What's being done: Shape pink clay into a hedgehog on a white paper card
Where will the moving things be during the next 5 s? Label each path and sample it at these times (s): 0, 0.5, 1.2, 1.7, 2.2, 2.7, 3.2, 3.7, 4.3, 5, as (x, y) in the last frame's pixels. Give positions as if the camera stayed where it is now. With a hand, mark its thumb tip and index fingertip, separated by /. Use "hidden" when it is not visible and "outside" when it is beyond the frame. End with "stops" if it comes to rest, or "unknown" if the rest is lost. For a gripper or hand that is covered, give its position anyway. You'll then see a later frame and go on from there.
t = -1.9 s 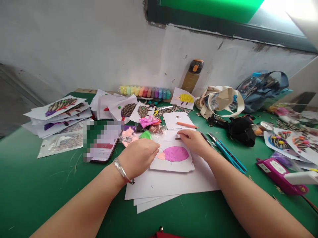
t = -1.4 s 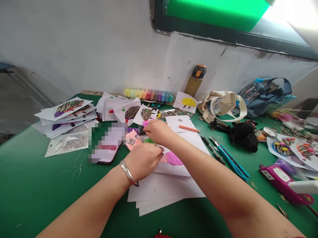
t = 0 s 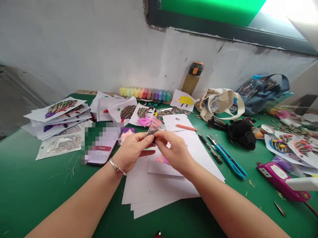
black clay in clear plastic bag: (155, 131) (158, 139) (156, 139) (156, 141) (155, 142) (156, 144) (156, 145) (154, 140) (152, 142) (154, 144)
left hand: (158, 134)/(159, 139) (160, 141)/(161, 144) (160, 141)/(158, 141) (160, 146)/(160, 142) (162, 146)/(160, 144) (164, 147)/(161, 145) (165, 149)/(162, 148) (164, 143)/(159, 146) (163, 145)/(160, 143) (162, 145)/(159, 139)
right hand: (161, 138)/(155, 137) (170, 134)/(167, 132) (165, 141)/(170, 143) (166, 145)/(168, 143) (164, 148)/(165, 149) (165, 150)/(165, 149) (164, 148)/(165, 153) (169, 144)/(167, 146) (163, 145)/(155, 146) (163, 148)/(159, 152)

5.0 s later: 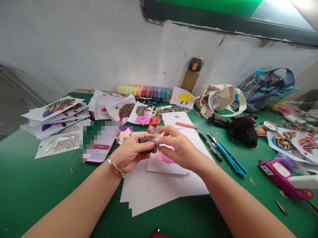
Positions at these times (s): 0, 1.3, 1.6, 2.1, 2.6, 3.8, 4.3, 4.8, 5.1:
left hand: (159, 144)/(156, 137) (160, 140)/(156, 138) (159, 140)/(155, 139) (158, 140)/(155, 138) (161, 139)/(158, 140) (164, 144)/(161, 140) (158, 145)/(159, 144) (159, 143)/(158, 140) (158, 140)/(156, 139)
right hand: (161, 146)/(156, 150) (160, 140)/(158, 143) (161, 140)/(160, 144) (161, 139)/(161, 144) (160, 139)/(161, 143) (159, 137)/(160, 143) (157, 143)/(157, 150) (160, 138)/(160, 143) (164, 131)/(161, 136)

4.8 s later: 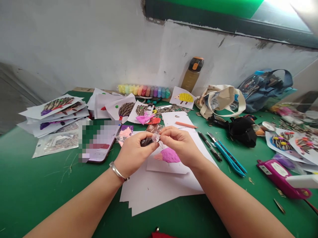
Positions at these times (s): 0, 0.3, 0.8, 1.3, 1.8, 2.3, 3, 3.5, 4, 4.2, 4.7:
tiny piece of black clay: hidden (162, 135) (164, 137) (160, 141) (162, 144) (162, 144) (166, 139) (163, 140) (160, 143) (161, 144) (162, 146)
left hand: (160, 142)/(158, 139) (159, 139)/(156, 138) (153, 138)/(152, 133) (158, 143)/(162, 138) (159, 144)/(162, 147) (164, 146)/(166, 155) (162, 140)/(162, 150) (161, 142)/(159, 149) (165, 140)/(163, 149) (166, 140)/(164, 152) (168, 143)/(163, 153)
right hand: (160, 138)/(161, 142) (165, 131)/(162, 135) (165, 138)/(164, 137) (160, 139)/(160, 144) (163, 141)/(163, 145) (162, 144)/(163, 146) (167, 139)/(166, 143) (166, 140)/(164, 143) (161, 147)/(160, 146) (162, 147)/(161, 147) (164, 148)/(163, 150)

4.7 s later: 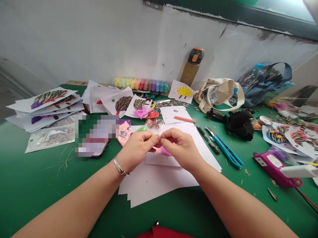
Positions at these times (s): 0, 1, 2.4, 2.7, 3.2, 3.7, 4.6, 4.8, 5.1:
black clay in clear plastic bag: hidden hidden (144, 128) (144, 128) (146, 130) (147, 138) (142, 139) (140, 138) (138, 138)
left hand: (166, 136)/(161, 147) (162, 137)/(160, 145) (159, 132)/(156, 140) (159, 132)/(156, 140) (158, 132)/(155, 139) (157, 130)/(154, 137) (153, 125)/(149, 132) (148, 121)/(144, 128) (146, 120)/(141, 127)
right hand: (162, 141)/(161, 143) (161, 141)/(162, 143) (162, 134)/(167, 140) (161, 133)/(169, 145) (162, 138)/(165, 144) (164, 142)/(158, 141) (166, 141)/(161, 143) stops

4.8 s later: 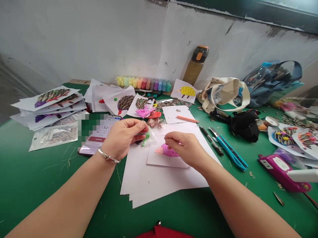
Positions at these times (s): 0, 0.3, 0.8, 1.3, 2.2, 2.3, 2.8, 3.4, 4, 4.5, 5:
black clay in clear plastic bag: (142, 138) (141, 138) (142, 137) (143, 137) (143, 138) (143, 138) (143, 138) (144, 138) (143, 138) (147, 126) (142, 134)
left hand: (151, 121)/(146, 127) (148, 120)/(143, 126) (150, 120)/(147, 126) (151, 121)/(148, 127) (151, 122)/(149, 128) (151, 122)/(149, 128) (151, 122)/(148, 128) (151, 123)/(149, 128) (152, 122)/(149, 128) (163, 130)/(161, 138) (172, 137)/(171, 148)
right hand: (169, 140)/(164, 144) (169, 140)/(164, 144) (167, 143)/(161, 147) (159, 149)/(158, 152) (165, 147)/(158, 152) (166, 148)/(159, 152) (164, 150)/(159, 152) (167, 149)/(159, 152) (167, 149)/(159, 152) (173, 140)/(166, 137) (167, 143)/(164, 143)

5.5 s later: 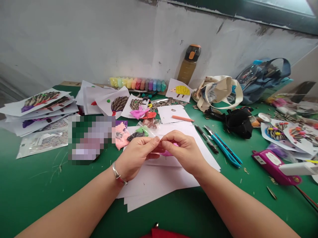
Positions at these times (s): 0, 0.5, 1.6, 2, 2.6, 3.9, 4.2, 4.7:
black clay in clear plastic bag: (136, 136) (136, 136) (146, 136) hidden hidden hidden hidden hidden
bag of peach clay: (121, 136) (121, 136) (126, 128) stops
bag of green clay: (142, 132) (142, 132) (147, 132) (147, 126) stops
left hand: (164, 137)/(168, 147) (165, 136)/(170, 149) (150, 140)/(150, 125) (156, 140)/(158, 132) (151, 138)/(155, 134) (149, 140)/(154, 141) (149, 139)/(154, 141) (150, 141)/(152, 143)
right hand: (162, 143)/(161, 145) (162, 143)/(162, 146) (170, 134)/(167, 136) (166, 140)/(164, 140) (169, 134)/(169, 140) (161, 144)/(157, 148) (161, 143)/(155, 146) (163, 147)/(154, 152)

